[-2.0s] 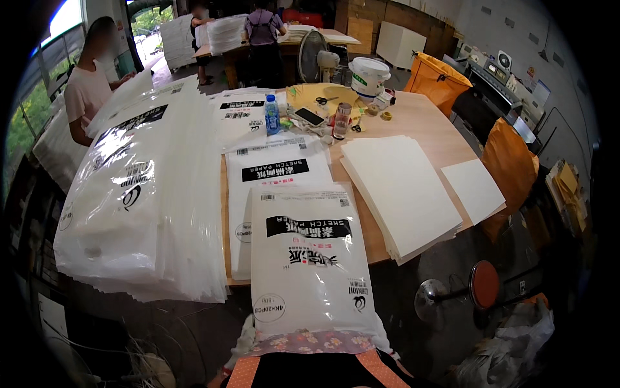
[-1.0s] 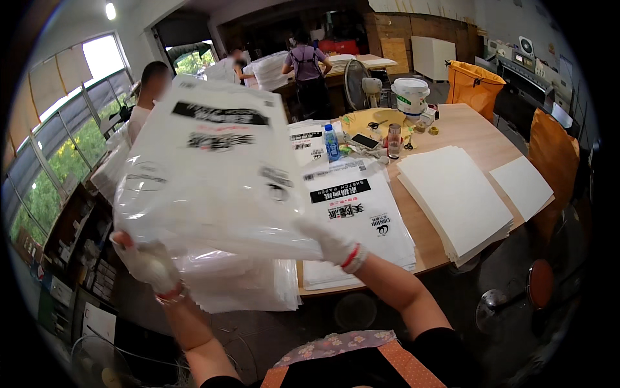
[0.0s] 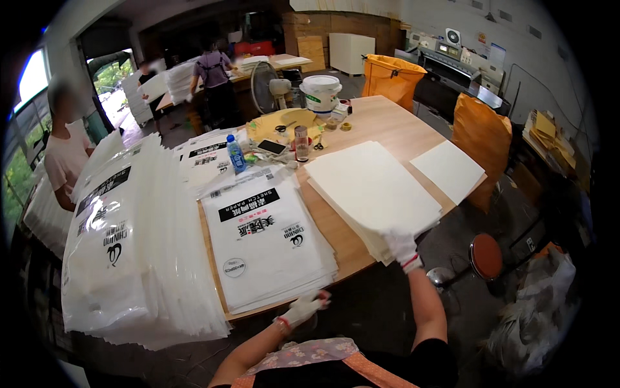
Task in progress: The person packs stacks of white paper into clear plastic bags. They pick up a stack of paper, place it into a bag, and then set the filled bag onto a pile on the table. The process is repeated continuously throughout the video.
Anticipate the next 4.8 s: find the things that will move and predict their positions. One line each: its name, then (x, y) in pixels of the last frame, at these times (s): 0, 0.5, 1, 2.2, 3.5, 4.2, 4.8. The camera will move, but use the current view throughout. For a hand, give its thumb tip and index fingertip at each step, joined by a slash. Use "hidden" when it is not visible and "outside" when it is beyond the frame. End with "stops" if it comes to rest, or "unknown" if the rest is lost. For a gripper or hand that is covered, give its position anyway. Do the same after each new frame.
stack of white paper: (373, 189) (357, 250) (336, 260) (309, 295) hidden hidden hidden
printed clear plastic bag: (262, 233) (262, 233) (255, 232) (282, 211) (145, 222) (103, 239) (103, 239)
stack of white paper: hidden (381, 192) (381, 192) (381, 192) (381, 192) (370, 191) (374, 211)
left hand: (321, 298)/(325, 297) (336, 313)/(334, 289) (279, 256)/(278, 259) (245, 262)/(244, 262) (87, 323)/(88, 301) (218, 338)/(218, 336) (325, 275)/(330, 274)
right hand: (383, 243)/(385, 235) (372, 283)/(364, 282) (361, 309)/(364, 299) (338, 235)/(343, 226) (252, 263)/(241, 259) (353, 263)/(354, 242) (358, 263)/(363, 257)

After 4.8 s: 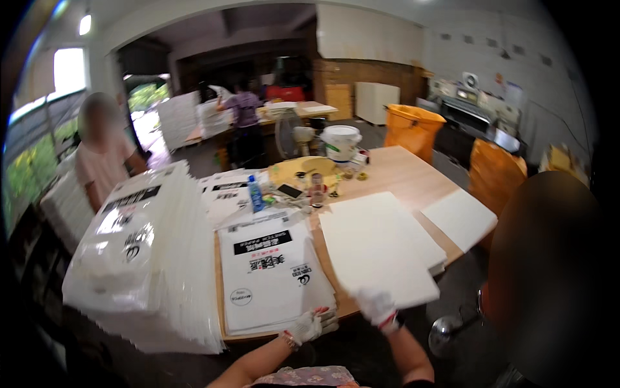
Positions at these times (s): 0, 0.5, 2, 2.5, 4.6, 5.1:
stack of white paper: (376, 254) (353, 290) (303, 339) hidden hidden hidden
printed clear plastic bag: (271, 270) (271, 270) (289, 268) (290, 299) (128, 229) (128, 229)
stack of white paper: hidden (378, 237) (378, 237) (378, 237) (371, 286) (351, 295)
left hand: (323, 311)/(328, 311) (334, 340)/(339, 320) (257, 321)/(255, 316) (248, 364)/(251, 359) (318, 311)/(327, 307) (325, 338)/(322, 318)
right hand: (356, 303)/(362, 298) (365, 319)/(361, 313) (358, 313)/(361, 309) (359, 353)/(362, 356) (375, 310)/(371, 308) (357, 323)/(361, 318)

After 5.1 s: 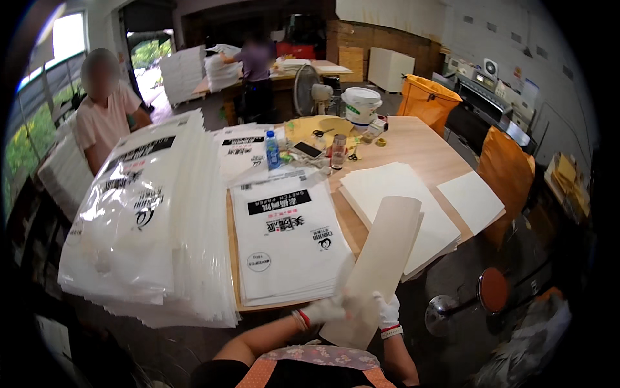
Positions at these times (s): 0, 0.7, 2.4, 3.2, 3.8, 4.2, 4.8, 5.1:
stack of white paper: (380, 267) (341, 284) hidden hidden hidden hidden hidden hidden
printed clear plastic bag: (286, 233) (285, 219) (253, 226) (126, 200) stops
stack of white paper: (412, 199) (412, 199) (412, 199) (412, 199) (387, 250) (378, 263) (340, 287) (348, 306)
printed clear plastic bag: hidden hidden (290, 241) (290, 241) (290, 241) (290, 241) (269, 236) (246, 235)
left hand: (343, 309)/(340, 288) (327, 225)/(325, 216) (202, 313)/(210, 305) (255, 343)/(254, 338) (350, 286)/(356, 279) (359, 328)/(362, 302) (301, 245)/(304, 250) (358, 250)/(356, 236)
right hand: (375, 294)/(378, 289) (357, 300)/(366, 294) (314, 280)/(307, 269) (385, 276)/(389, 260) (380, 297)/(377, 293) (379, 293)/(375, 289) (368, 335)/(373, 330) (353, 313)/(364, 307)

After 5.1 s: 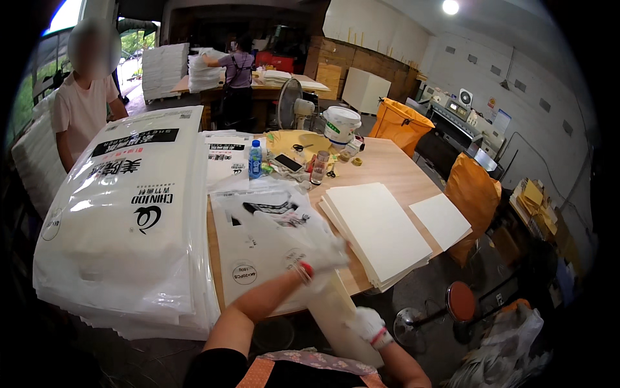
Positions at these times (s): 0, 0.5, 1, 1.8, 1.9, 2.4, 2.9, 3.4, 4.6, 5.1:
stack of white paper: (339, 315) (318, 313) (322, 329) hidden hidden hidden hidden hidden hidden hidden
printed clear plastic bag: (271, 242) (283, 233) (303, 257) (308, 279) (310, 278) (308, 278) (311, 276) (310, 276) (310, 262) (117, 183)
left hand: (349, 262)/(346, 250) (290, 283)/(297, 273) (252, 319)/(243, 310) (254, 340)/(251, 338) (250, 325)/(250, 325) (303, 346)/(305, 333) (281, 333)/(279, 332) (265, 332)/(262, 325) (316, 312)/(318, 311) (33, 211)/(34, 214)
right hand: (342, 323)/(351, 317) (343, 247)/(346, 242) (343, 298)/(337, 295) (368, 320)/(369, 324) (360, 313)/(364, 308) (354, 333)/(365, 322) (343, 341)/(354, 326) (360, 313)/(362, 300) (322, 295)/(315, 296) (215, 245)/(206, 242)

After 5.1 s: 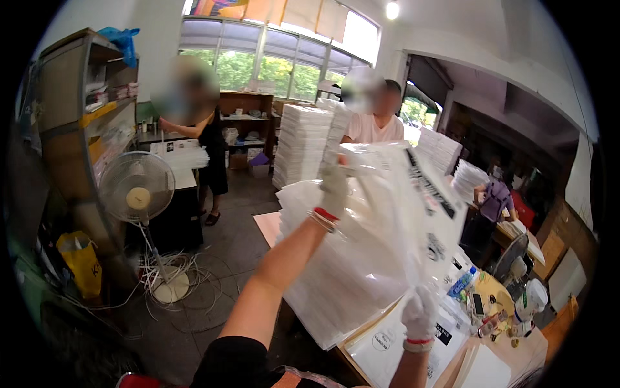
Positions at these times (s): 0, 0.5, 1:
left hand: (340, 168)/(341, 171) (279, 341)/(282, 343) outside
right hand: (419, 294)/(414, 289) outside outside

